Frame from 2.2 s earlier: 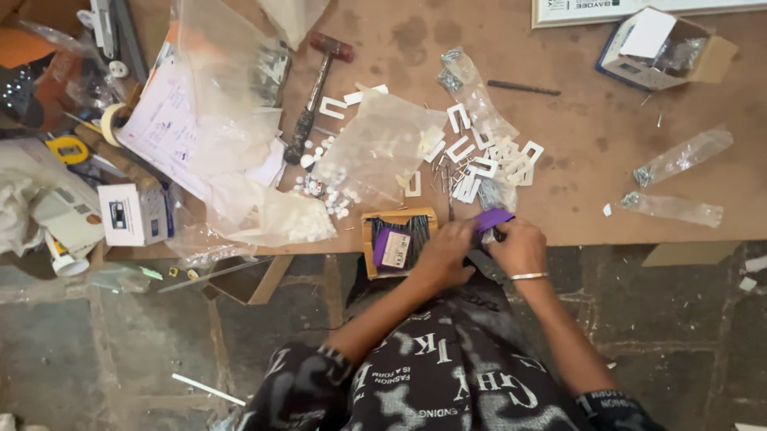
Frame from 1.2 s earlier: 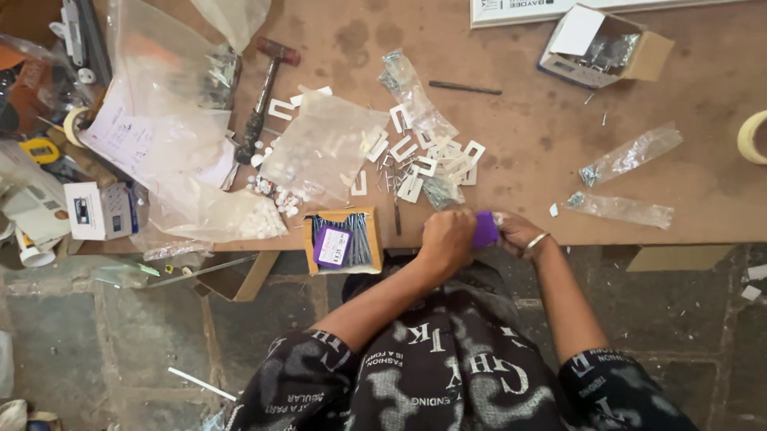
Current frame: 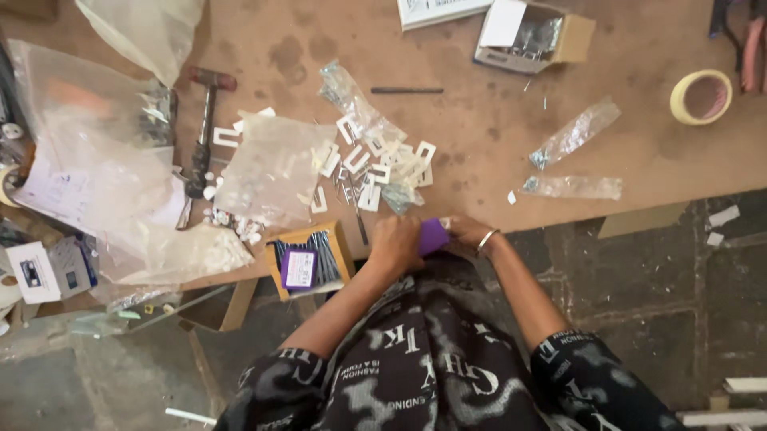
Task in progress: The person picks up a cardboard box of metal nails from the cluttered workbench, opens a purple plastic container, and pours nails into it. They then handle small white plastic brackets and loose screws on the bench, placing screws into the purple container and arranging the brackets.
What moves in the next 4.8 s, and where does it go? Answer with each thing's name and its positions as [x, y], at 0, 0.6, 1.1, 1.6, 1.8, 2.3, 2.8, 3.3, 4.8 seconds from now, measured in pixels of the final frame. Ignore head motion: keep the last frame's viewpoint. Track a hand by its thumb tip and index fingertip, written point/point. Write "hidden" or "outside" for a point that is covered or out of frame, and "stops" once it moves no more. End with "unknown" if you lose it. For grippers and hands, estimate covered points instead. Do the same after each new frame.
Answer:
small purple box of screws: [434, 235] [463, 210] [437, 212] [429, 213] stops
handful of metal screws: hidden hidden hidden [456, 200] [455, 198] [422, 186] [431, 202] hidden [443, 131]
left hand: [420, 263]/[413, 236] [455, 232]/[452, 193] [441, 232]/[427, 191] [419, 185]/[432, 175] [422, 181]/[437, 174] [395, 159]/[424, 155] [369, 220]/[423, 167] [440, 177]/[432, 122] [377, 137]/[378, 120]
right hand: [427, 224]/[415, 227] [481, 208]/[478, 198] [435, 216]/[447, 204] [447, 200]/[447, 195] [445, 201]/[442, 192] [460, 157]/[422, 164] [471, 166]/[452, 158] [450, 155]/[427, 118] [448, 94]/[441, 97]

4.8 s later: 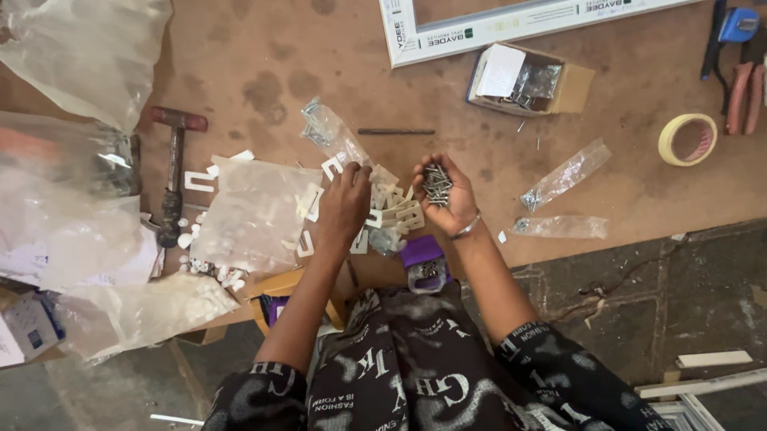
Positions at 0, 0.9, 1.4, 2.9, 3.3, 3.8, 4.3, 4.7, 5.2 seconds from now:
handful of metal screws: [436, 184] [416, 200] [446, 197] [394, 270] [391, 275] [428, 270] [449, 299] [441, 317] [366, 286]
small clear plastic bag with screws: [332, 133] [238, 119] [256, 131] [371, 233] [375, 235] [390, 240] [378, 245] [368, 249] [356, 254]
left hand: [366, 183]/[367, 166] [187, 111]/[174, 96] [390, 184]/[383, 178] [347, 248]/[355, 242] [354, 257]/[357, 253] [363, 264]/[360, 255] [402, 250]/[396, 242] [391, 253]/[387, 249] [344, 285]/[343, 264]
right hand: [442, 146]/[435, 150] [416, 167]/[407, 175] [447, 162]/[439, 167] [392, 238]/[387, 242] [383, 231]/[391, 257] [425, 233]/[425, 258] [451, 263]/[452, 288] [441, 282]/[440, 302] [358, 256]/[355, 270]

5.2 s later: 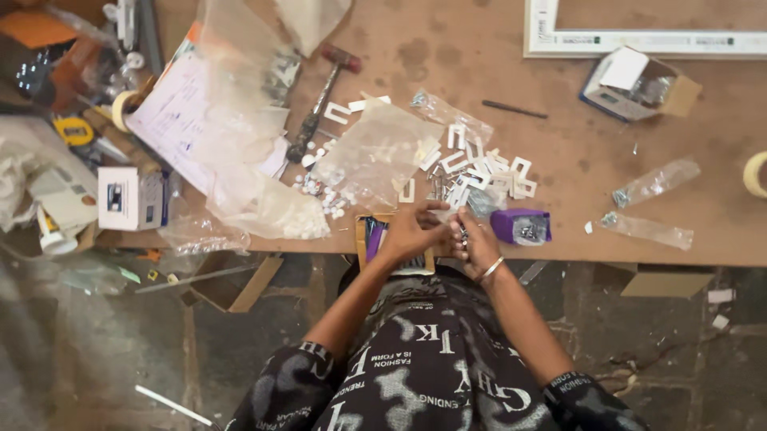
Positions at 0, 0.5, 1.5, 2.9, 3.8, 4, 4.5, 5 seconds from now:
handful of metal screws: [463, 238] [469, 234] [491, 249] [492, 254] [486, 248] [500, 255] [578, 219] [582, 199]
small clear plastic bag with screws: [448, 217] [443, 215] [477, 229] [483, 233] [473, 229] [466, 227] [475, 219] [464, 225]
left hand: [450, 225]/[449, 210] [447, 226]/[430, 208] [473, 230]/[477, 231] [481, 234]/[485, 231] [475, 230]/[472, 231] [476, 226]/[474, 229] [489, 209]/[490, 214] [481, 213]/[482, 215]
right hand: [463, 208]/[455, 222] [470, 207]/[460, 218] [498, 223]/[482, 229] [496, 220]/[485, 226] [493, 218]/[481, 227] [510, 220]/[498, 231] [582, 184]/[575, 191] [566, 184]/[570, 185]

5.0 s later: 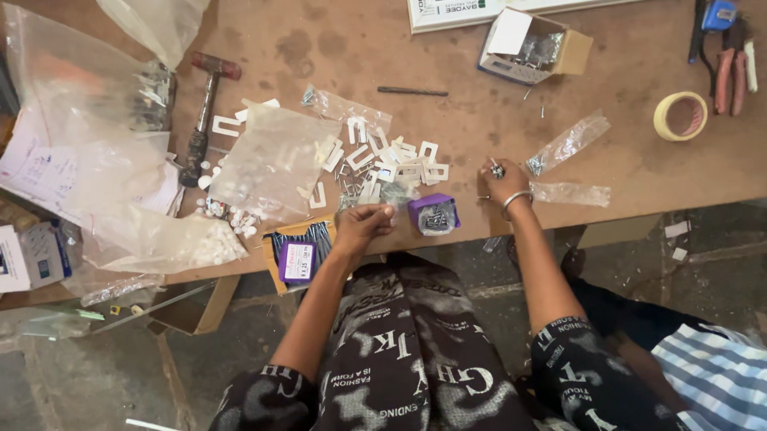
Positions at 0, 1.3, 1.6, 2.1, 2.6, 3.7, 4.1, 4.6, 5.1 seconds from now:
small clear plastic bag with screws: [388, 215] [400, 202] [407, 198] [398, 199] [394, 202] [382, 212] [367, 212] [353, 211] [358, 218]
left hand: [391, 205]/[396, 206] [401, 200]/[406, 197] [411, 200]/[411, 199] [401, 191]/[405, 196] [390, 193]/[395, 198] [372, 214]/[373, 221] [362, 214]/[359, 221] [350, 215]/[339, 212] [345, 228]/[346, 224]
right hand: [475, 159]/[481, 159] [512, 152]/[514, 142] [443, 179]/[435, 169] [436, 182]/[436, 187] [423, 188]/[414, 189] [391, 209]/[395, 205] [368, 216]/[378, 211] [355, 219]/[365, 221] [354, 225]/[366, 227]

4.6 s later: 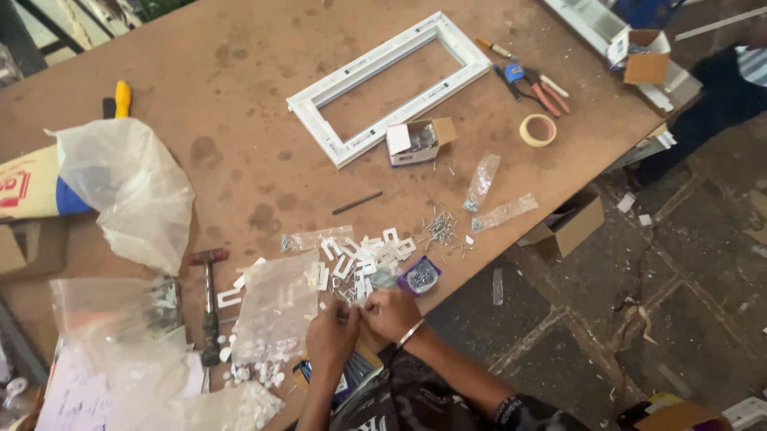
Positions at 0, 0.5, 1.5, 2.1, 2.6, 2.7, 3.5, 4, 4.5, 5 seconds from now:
left hand: [356, 307]/[347, 311] [358, 321]/[357, 318] [363, 307]/[360, 302] [359, 307]/[359, 301] [357, 310]/[352, 307] [357, 313]/[351, 310] [356, 314]/[356, 313] [360, 312]/[359, 303] stops
right hand: [361, 310]/[370, 308] [363, 316]/[374, 313] [379, 295]/[370, 295] [383, 310]/[374, 304] [372, 318]/[366, 308] [370, 319]/[365, 309] [370, 317]/[364, 312] [378, 307]/[379, 300] stops

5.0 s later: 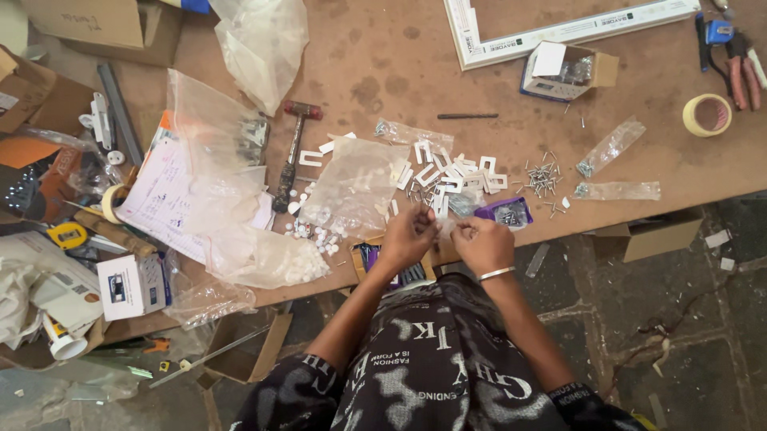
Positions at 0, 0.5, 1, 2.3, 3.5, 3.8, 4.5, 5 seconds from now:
small clear plastic bag with screws: [446, 225] [438, 230] [431, 228] [451, 227] [476, 208] [484, 191] [472, 227] [481, 232]
left hand: [439, 224]/[433, 220] [436, 232]/[426, 218] [432, 233]/[426, 218] [443, 227]/[444, 221] [481, 206]/[483, 213] [471, 185]/[478, 183] [450, 229]/[449, 221] [435, 213]/[444, 213]
right hand: [455, 226]/[461, 222] [445, 233]/[450, 230] [442, 231]/[448, 229] [458, 234]/[454, 225] [456, 194]/[442, 200] [464, 178]/[460, 191] [474, 215]/[470, 218] [506, 225]/[503, 237]

